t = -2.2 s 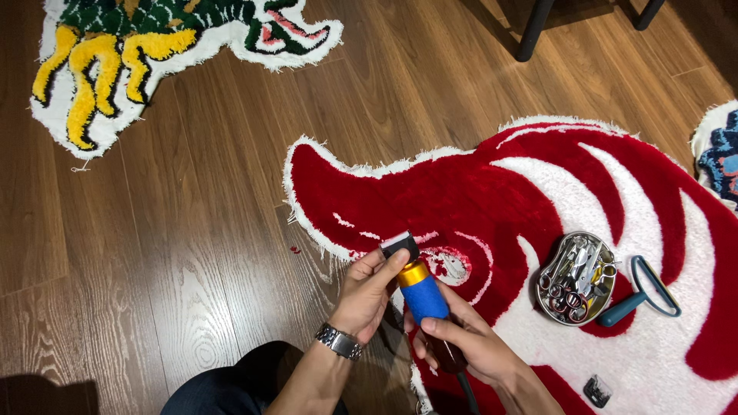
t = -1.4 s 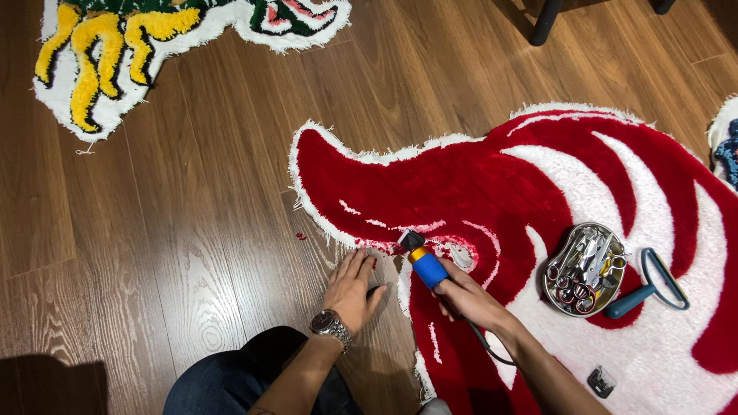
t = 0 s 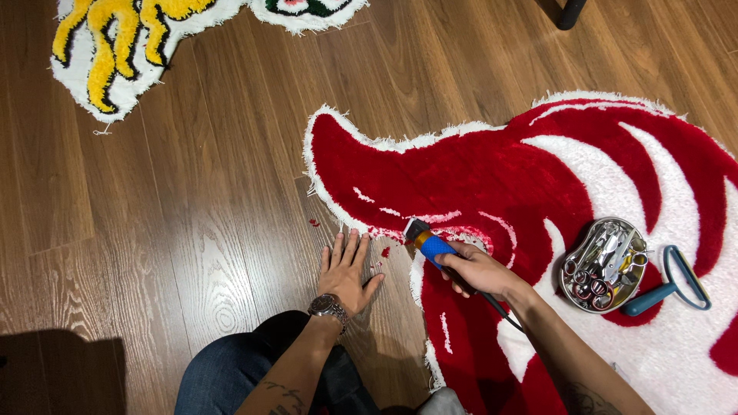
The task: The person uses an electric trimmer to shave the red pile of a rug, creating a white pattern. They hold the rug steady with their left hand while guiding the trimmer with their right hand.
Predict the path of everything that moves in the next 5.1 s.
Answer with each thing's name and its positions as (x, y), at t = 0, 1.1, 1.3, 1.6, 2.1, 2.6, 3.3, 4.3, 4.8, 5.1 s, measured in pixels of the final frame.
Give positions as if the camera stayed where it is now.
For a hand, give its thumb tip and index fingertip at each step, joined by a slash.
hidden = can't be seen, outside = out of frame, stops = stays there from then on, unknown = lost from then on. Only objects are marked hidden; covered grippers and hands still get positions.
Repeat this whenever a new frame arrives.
blue and gold electric trimmer: (437, 249) (432, 248) (430, 248) (428, 247) (423, 245) (416, 244) (441, 251) (436, 254) (432, 253) (430, 253)
right hand: (438, 261)/(435, 264) (432, 259)/(431, 263) (430, 259)/(429, 263) (429, 258)/(426, 262) (423, 256)/(420, 258) (416, 255)/(415, 257) (431, 261)/(438, 249) (424, 270)/(435, 251) (421, 268)/(432, 248) (418, 269)/(429, 250)

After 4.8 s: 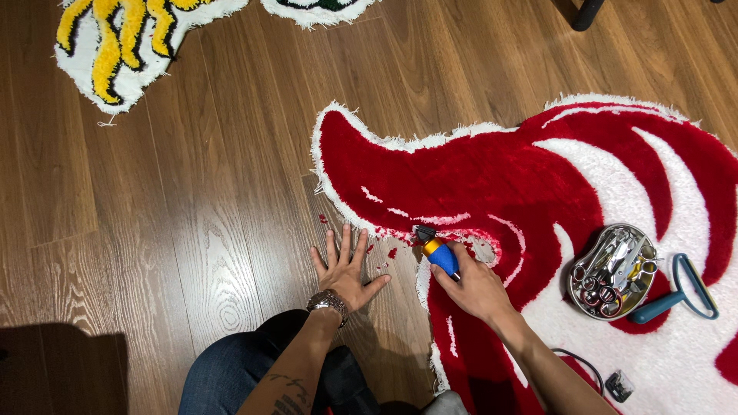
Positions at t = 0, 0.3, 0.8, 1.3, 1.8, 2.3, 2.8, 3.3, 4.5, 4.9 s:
blue and gold electric trimmer: (442, 256) (439, 256) (434, 255) (427, 255) (420, 255) (412, 253) (408, 253) (403, 252) (393, 250) (390, 249)
left hand: (390, 275)/(365, 230) (390, 276)/(366, 230) (392, 285)/(365, 229) (393, 294)/(365, 229) stops
right hand: (430, 272)/(441, 251) (427, 272)/(438, 253) (423, 271)/(433, 251) (416, 271)/(426, 249) (407, 271)/(420, 252) (399, 269)/(412, 250) (393, 266)/(408, 249) (389, 264)/(406, 247) (379, 261)/(395, 246) (376, 259)/(393, 244)

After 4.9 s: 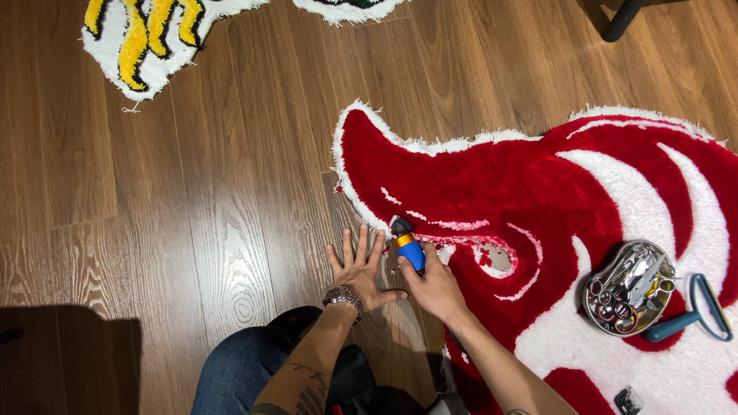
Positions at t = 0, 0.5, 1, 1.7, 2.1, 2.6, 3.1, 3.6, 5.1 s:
blue and gold electric trimmer: (409, 252) (407, 251) (404, 250) (398, 248) (395, 246) (392, 242) (407, 239) (451, 262) (450, 256)
left hand: (405, 295)/(382, 230) (405, 295)/(383, 230) (402, 295)/(382, 230) (400, 296)/(381, 230) (398, 295)/(380, 231) (395, 293)/(379, 235) (404, 297)/(381, 232) (409, 285)/(378, 228) (401, 280)/(373, 224)
right hand: (396, 262)/(412, 247) (393, 259)/(409, 246) (387, 259)/(404, 246) (382, 256)/(400, 243) (381, 252)/(398, 241) (374, 250)/(391, 238) (399, 243)/(411, 236) (441, 269)/(456, 259) (444, 263)/(450, 250)

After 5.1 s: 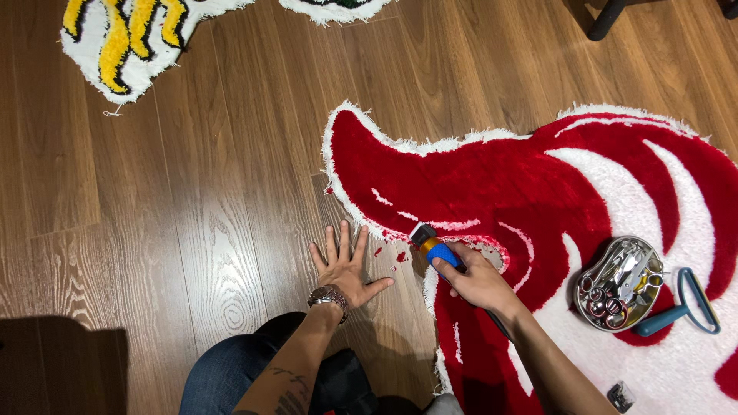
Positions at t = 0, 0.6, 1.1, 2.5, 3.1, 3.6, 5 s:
blue and gold electric trimmer: (442, 256) (435, 254) (430, 253) (408, 244) (393, 240) (443, 261) (450, 252)
right hand: (436, 263)/(442, 250) (430, 263)/(438, 248) (428, 257)/(436, 245) (400, 252)/(411, 240) (384, 250)/(395, 231) (443, 262)/(445, 257) (453, 252)/(452, 246)

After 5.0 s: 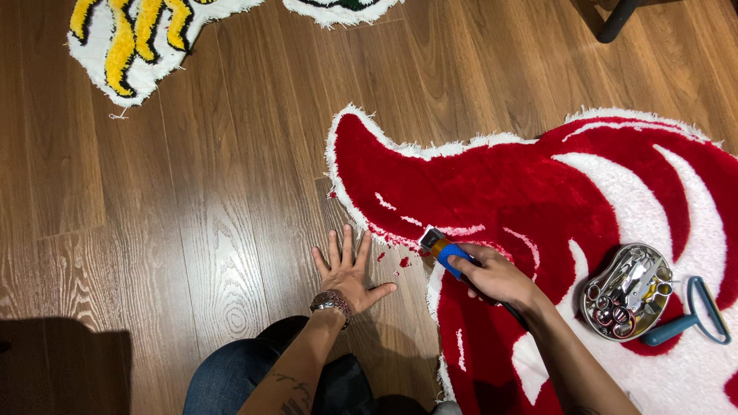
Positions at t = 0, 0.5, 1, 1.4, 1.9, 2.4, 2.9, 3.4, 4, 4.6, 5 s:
blue and gold electric trimmer: (453, 258) (448, 255) (440, 251) (435, 248) (426, 246) (418, 241) (410, 237) (400, 233) (388, 226) (388, 232) (455, 241)
left hand: (397, 286)/(368, 231) (397, 286)/(368, 231) (397, 286)/(368, 230) (396, 287)/(368, 231) (398, 285)/(368, 230) (397, 285)/(368, 231) (397, 284)/(368, 230) (398, 285)/(363, 228) (399, 287)/(350, 227) (397, 289)/(349, 226) (400, 288)/(360, 226)
right hand: (457, 258)/(455, 251) (447, 256)/(446, 252) (440, 253)/(441, 249) (434, 250)/(433, 249) (429, 244)/(432, 240) (421, 240)/(424, 236) (406, 241)/(412, 237) (395, 241)/(402, 235) (381, 235)/(393, 227) (390, 250)/(392, 216) (442, 257)/(458, 236)

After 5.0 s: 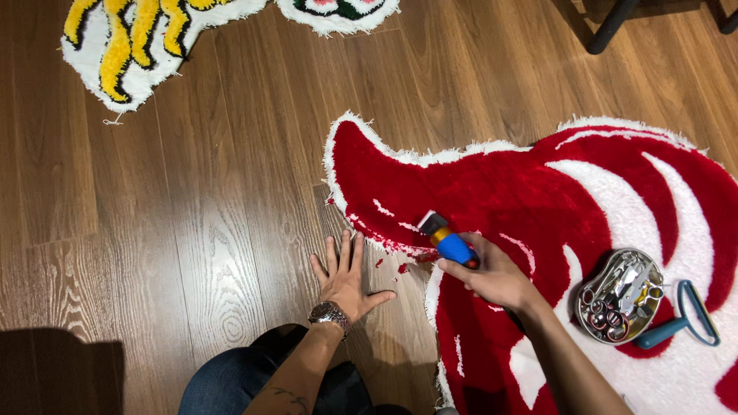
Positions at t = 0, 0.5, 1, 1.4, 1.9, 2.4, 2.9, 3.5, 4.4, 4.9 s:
blue and gold electric trimmer: (453, 248) (501, 264) (516, 255) (535, 256) (527, 259) (521, 258) (518, 258) (512, 257) (530, 249) (525, 244)
right hand: (441, 264)/(456, 242) (494, 279)/(503, 250) (508, 268)/(512, 243) (527, 271)/(535, 243) (522, 274)/(528, 248) (516, 272)/(521, 245) (513, 270)/(518, 244) (507, 270)/(511, 243) (531, 262)/(529, 234) (526, 256)/(521, 230)

